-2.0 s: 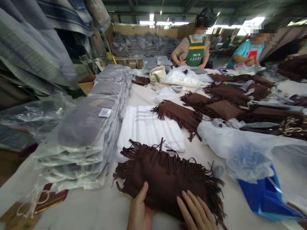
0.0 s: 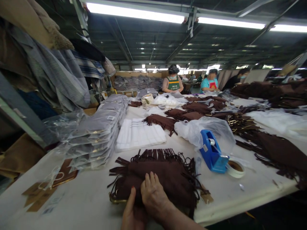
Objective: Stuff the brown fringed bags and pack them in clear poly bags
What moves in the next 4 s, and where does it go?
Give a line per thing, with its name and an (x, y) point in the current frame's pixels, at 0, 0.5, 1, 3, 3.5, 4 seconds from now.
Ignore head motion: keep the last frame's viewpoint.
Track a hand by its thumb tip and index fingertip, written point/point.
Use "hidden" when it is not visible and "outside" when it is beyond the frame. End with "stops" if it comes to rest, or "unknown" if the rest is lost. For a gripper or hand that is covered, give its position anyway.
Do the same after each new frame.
brown fringed bag: (153, 181) (154, 179) (143, 191) (148, 176) (152, 176) (153, 183)
left hand: (139, 190)/(145, 180) (150, 187)/(155, 185) unknown
right hand: (144, 191)/(143, 180) (151, 186)/(136, 175) (120, 192)/(113, 185) (188, 186)/(175, 178) unknown

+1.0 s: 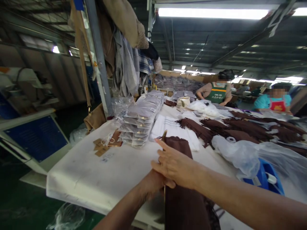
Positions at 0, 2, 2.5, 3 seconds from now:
brown fringed bag: (185, 185) (179, 174) (184, 176) (183, 183)
right hand: (163, 174)/(156, 165) (223, 209)/(207, 191) unknown

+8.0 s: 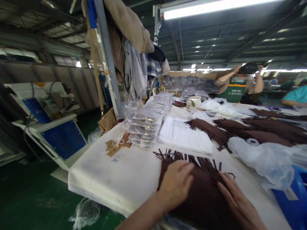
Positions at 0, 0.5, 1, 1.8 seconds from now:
brown fringed bag: (199, 195) (198, 184) (195, 157) (192, 170)
left hand: (189, 179)/(190, 168) (171, 157)/(168, 164) (180, 149)/(181, 157) (193, 201)/(204, 195)
right hand: (218, 190)/(210, 178) (229, 181)/(225, 185) (212, 162)/(208, 164) (213, 200)/(201, 182)

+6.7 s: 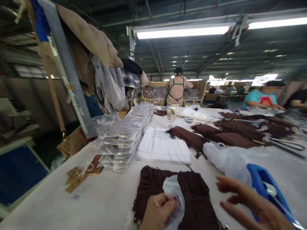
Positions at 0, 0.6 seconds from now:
plastic-wrapped bag strap: (174, 199) outside
left hand: (180, 198)/(180, 206) outside

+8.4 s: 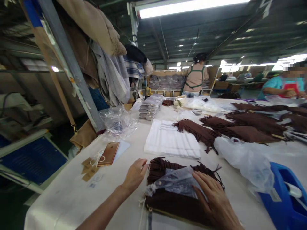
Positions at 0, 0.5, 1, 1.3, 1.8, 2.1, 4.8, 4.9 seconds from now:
brown fringed bag: (180, 192) (178, 185) (178, 185) (178, 185) (178, 185) (178, 185) hidden hidden
plastic-wrapped bag strap: (177, 182) (182, 190) (182, 190) (182, 190) (182, 190) (182, 190) hidden hidden
left hand: (148, 166)/(151, 165) (149, 160)/(152, 156) (165, 148)/(166, 141) (171, 144)/(170, 140) (170, 142)/(168, 142) (166, 140)/(167, 140) unknown
right hand: (195, 190)/(190, 174) (183, 155)/(178, 152) (178, 145)/(177, 148) (176, 143)/(179, 143) (181, 143)/(183, 143) (184, 140)/(184, 143) unknown

